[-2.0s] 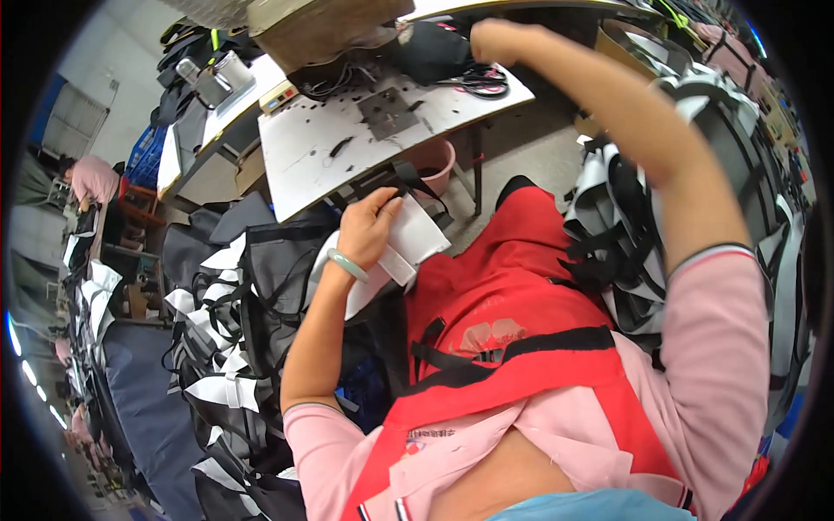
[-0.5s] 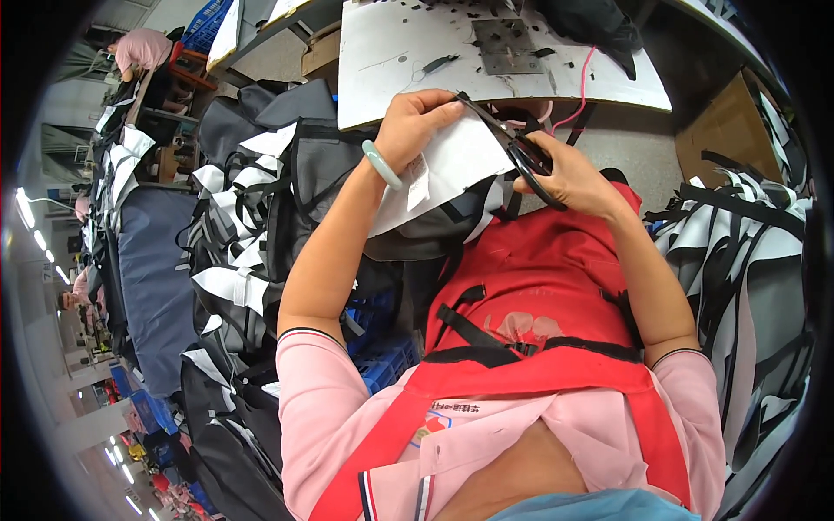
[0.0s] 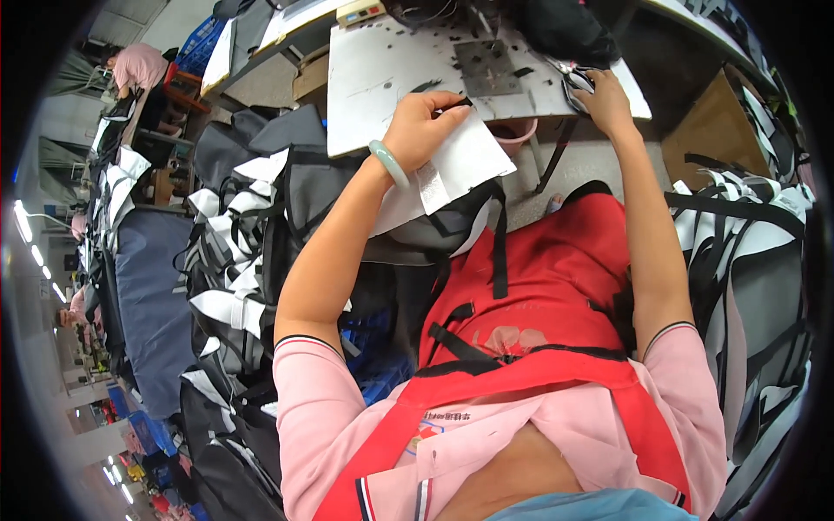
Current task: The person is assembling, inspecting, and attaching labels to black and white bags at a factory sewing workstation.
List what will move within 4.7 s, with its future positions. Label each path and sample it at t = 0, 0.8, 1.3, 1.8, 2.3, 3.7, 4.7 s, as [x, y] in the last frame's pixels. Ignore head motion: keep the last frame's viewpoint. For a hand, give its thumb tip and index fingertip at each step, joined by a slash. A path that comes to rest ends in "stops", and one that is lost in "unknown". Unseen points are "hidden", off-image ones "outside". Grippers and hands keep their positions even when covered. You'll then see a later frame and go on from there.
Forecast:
black scissors: [577, 86] [604, 73] stops
gray and white bag panel: [443, 189] [440, 146] [491, 235] [514, 245] [532, 258] [539, 266] [549, 259]
gray mesh and white bag panel: [319, 189] [319, 189] [319, 189] [329, 232] [315, 237] [490, 273] [458, 280]
left hand: [466, 114]/[464, 104] [482, 62]/[475, 56] [567, 281]/[564, 261] [443, 186]/[434, 153] [390, 183]/[399, 157] [489, 232]/[496, 217] [464, 237]/[469, 227]
right hand: [578, 89]/[586, 71] [572, 80]/[569, 72] [457, 177]/[460, 164] [470, 181]/[472, 176] [471, 179]/[466, 175] [517, 214]/[511, 198] [637, 238]/[636, 208]

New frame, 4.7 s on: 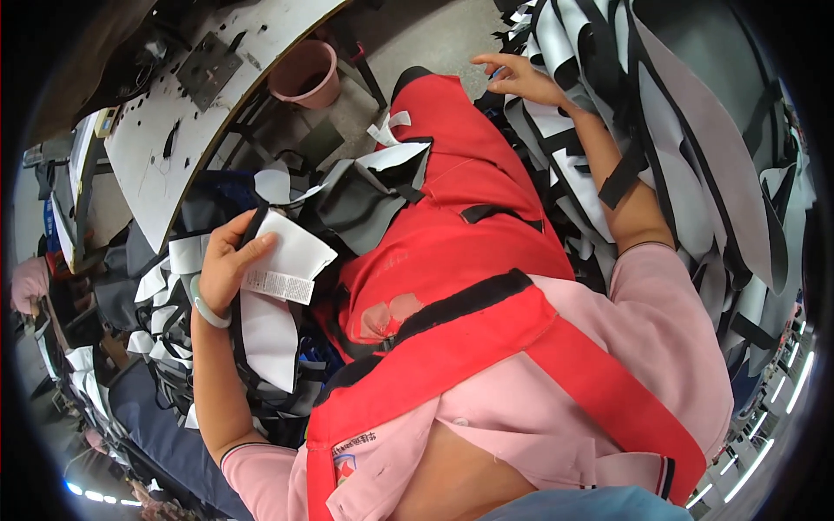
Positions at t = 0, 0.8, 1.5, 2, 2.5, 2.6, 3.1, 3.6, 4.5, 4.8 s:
gray and white bag panel: [365, 195] [365, 195] [337, 204] [295, 93] [317, 80] [311, 86] [272, 95] [345, 137] [348, 184] [329, 165]
gray mesh and white bag panel: [276, 293] [281, 287] [259, 290] [218, 220] [219, 184] [217, 189] [218, 180] [305, 259] [300, 184] [269, 180]
gray and white bag panel: hidden hidden hidden hidden hidden hidden hidden [174, 304] [180, 304] [131, 367]
left hand: [274, 238]/[278, 221] [278, 236]/[283, 221] [253, 226]/[267, 211] [175, 101]/[184, 90] [183, 79]/[188, 74] [179, 78]/[185, 72] [166, 104]/[177, 100] [295, 107]/[306, 118] [237, 235]/[234, 234] [194, 174]/[205, 174]
right hand: [492, 89]/[470, 61] [522, 50]/[502, 1] [263, 192]/[225, 185] [194, 68]/[204, 58] [200, 54]/[211, 42] [197, 53]/[208, 41] [208, 36]/[217, 18] [324, 246]/[318, 238] [315, 167]/[313, 152] [285, 194]/[277, 181]

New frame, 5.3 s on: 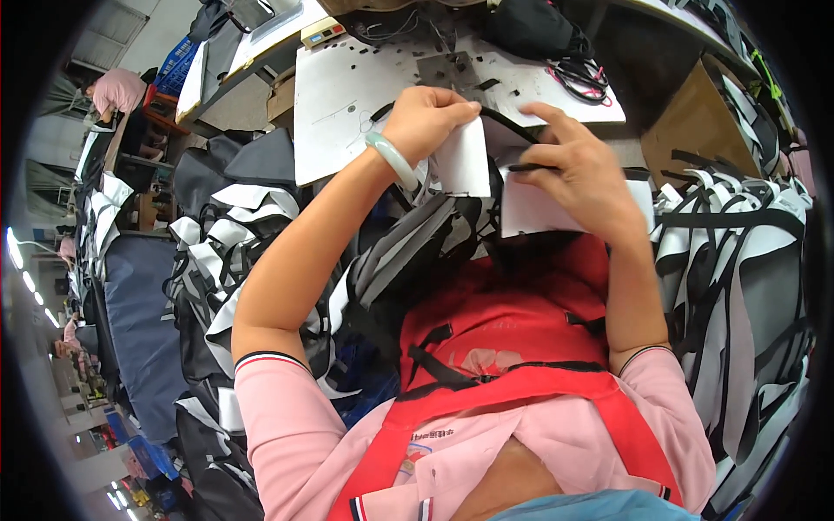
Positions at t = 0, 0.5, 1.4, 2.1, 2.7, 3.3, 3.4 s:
gray and white bag panel: [567, 211] [555, 171] [533, 127] [544, 156] [543, 276] hidden hidden
gray mesh and white bag panel: [506, 146] [496, 158] [486, 165] [486, 131] [490, 238] hidden hidden
gray and white bag panel: [424, 215] [416, 211] [401, 167] [398, 192] [439, 330] [424, 344] [433, 329]
left hand: [478, 109]/[475, 118] [481, 105]/[481, 108] [447, 63]/[451, 67] [465, 89]/[462, 93] [467, 216]/[460, 211] [492, 232]/[503, 224] [510, 238]/[518, 231]
right hand: [533, 176]/[536, 164] [516, 123]/[523, 122] [482, 73]/[483, 71] [511, 103]/[511, 101] [525, 241]/[531, 220] unknown

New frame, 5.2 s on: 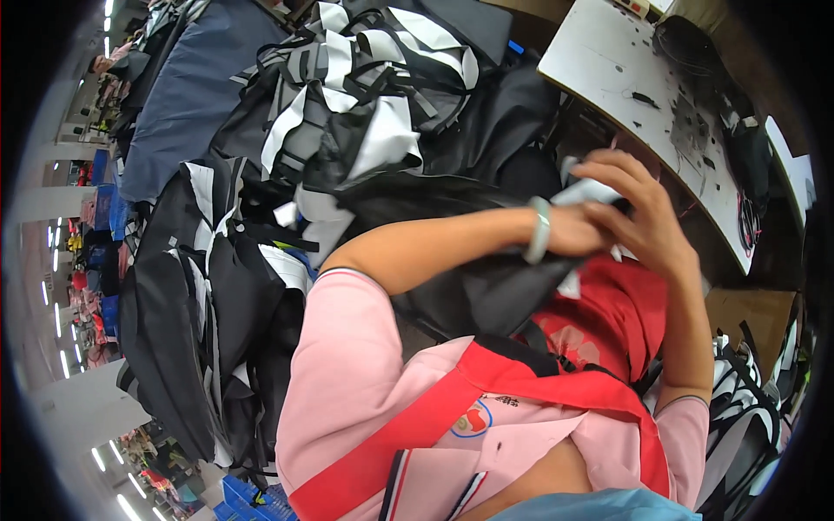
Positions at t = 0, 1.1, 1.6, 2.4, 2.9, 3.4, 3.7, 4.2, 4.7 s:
gray and white bag panel: [580, 202] [662, 254] [658, 248] [665, 297] [720, 299] [698, 311] [687, 304] [637, 269] [686, 265]
gray mesh and white bag panel: [450, 241] [680, 186] [667, 171] [627, 223] [627, 269] [604, 245] [609, 224] [706, 235] [743, 224]
gray and white bag panel: hidden hidden hidden [548, 149] [491, 176] [490, 172] [489, 171] [700, 257] [745, 212]
left hand: [610, 243]/[613, 245] [715, 151]/[704, 140] [705, 131]/[697, 124] [694, 188]/[680, 198] [570, 211]/[577, 203] [542, 187]/[560, 181] [541, 191]/[546, 184] [672, 211]/[664, 201] [710, 166]/[701, 162]
right hand: [601, 207]/[591, 176] [737, 184]/[725, 177] [731, 161]/[719, 157] [700, 249]/[698, 212] [755, 268]/[758, 258] [761, 271]/[763, 269] [736, 288]/[738, 271] [667, 254]/[673, 243] [727, 228]/[727, 223]

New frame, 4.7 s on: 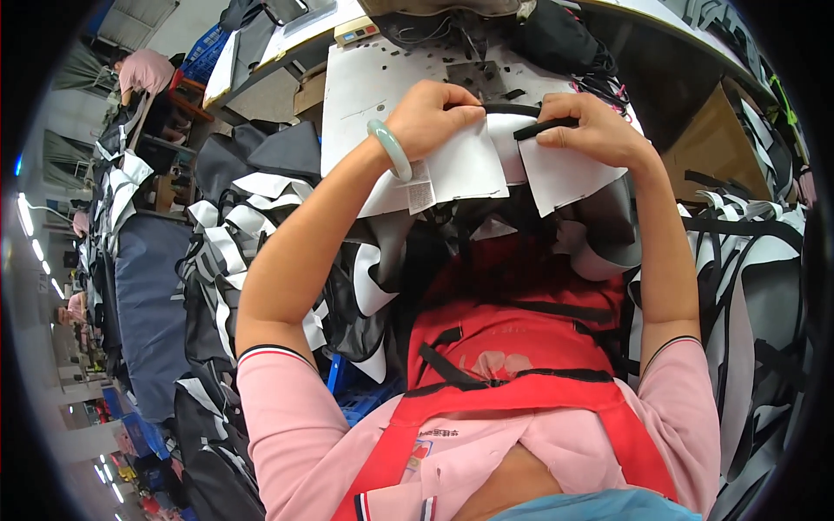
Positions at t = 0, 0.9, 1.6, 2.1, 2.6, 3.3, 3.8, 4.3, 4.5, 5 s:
gray and white bag panel: [580, 189] [576, 172] [576, 194] [565, 168] hidden hidden hidden hidden hidden hidden
gray mesh and white bag panel: [508, 150] [502, 107] [498, 135] [506, 235] hidden hidden hidden hidden hidden hidden
gray and white bag panel: [410, 195] [412, 143] [401, 242] [409, 336] [456, 370] [478, 339] [468, 327] [395, 314] [336, 335] [388, 282]
left hand: [477, 117]/[475, 118] [474, 72]/[470, 72] [492, 199]/[485, 170] [417, 242]/[425, 178] [478, 263]/[490, 246] [498, 257]/[501, 253] [492, 260]/[495, 254] [503, 275]/[502, 259] [488, 264]/[490, 244] [338, 289]/[334, 283]
right hand: [545, 144]/[549, 136] [530, 95]/[531, 93] [543, 138]/[550, 131] [562, 152]/[562, 115] unknown

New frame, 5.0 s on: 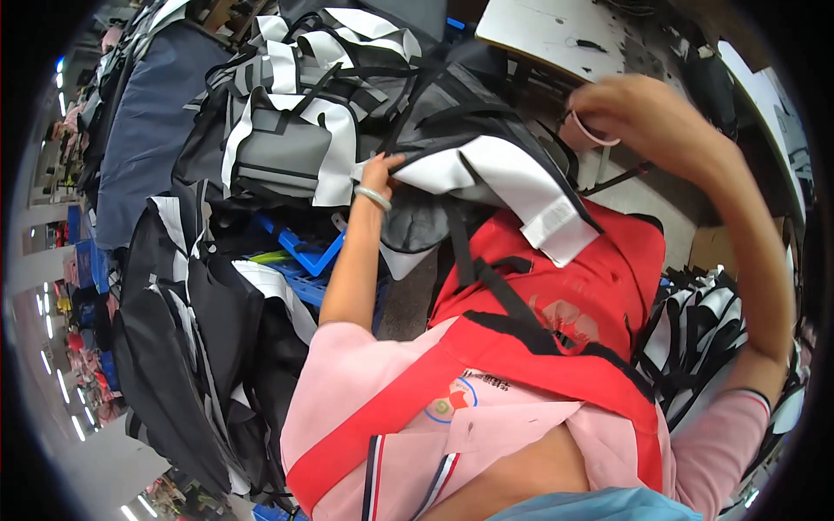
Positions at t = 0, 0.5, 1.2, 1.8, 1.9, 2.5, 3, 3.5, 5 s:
gray and white bag panel: [482, 169] [594, 213] [714, 251] [701, 221] [699, 219] [697, 188] [692, 172] [691, 164] [688, 282]
gray mesh and white bag panel: hidden [466, 191] [575, 194] [588, 188] [579, 191] [588, 150] [589, 143] [576, 131] [618, 206]
gray and white bag panel: [287, 150] [287, 150] hidden hidden hidden hidden hidden hidden [395, 76]
left hand: [410, 151]/[402, 145] [570, 262]/[588, 234] [686, 184]/[688, 173] [661, 171]/[647, 164] [647, 144]/[646, 136] [665, 72]/[658, 73] [665, 65]/[656, 63] [648, 46]/[641, 42] [545, 111]/[526, 110]
right hand: [613, 129]/[596, 113] [553, 152]/[556, 121] [706, 188]/[696, 171] [687, 158]/[675, 150] [685, 148]/[675, 143] [691, 99]/[682, 92] [683, 86]/[678, 85] [696, 90]/[690, 82] [690, 253]/[704, 244]

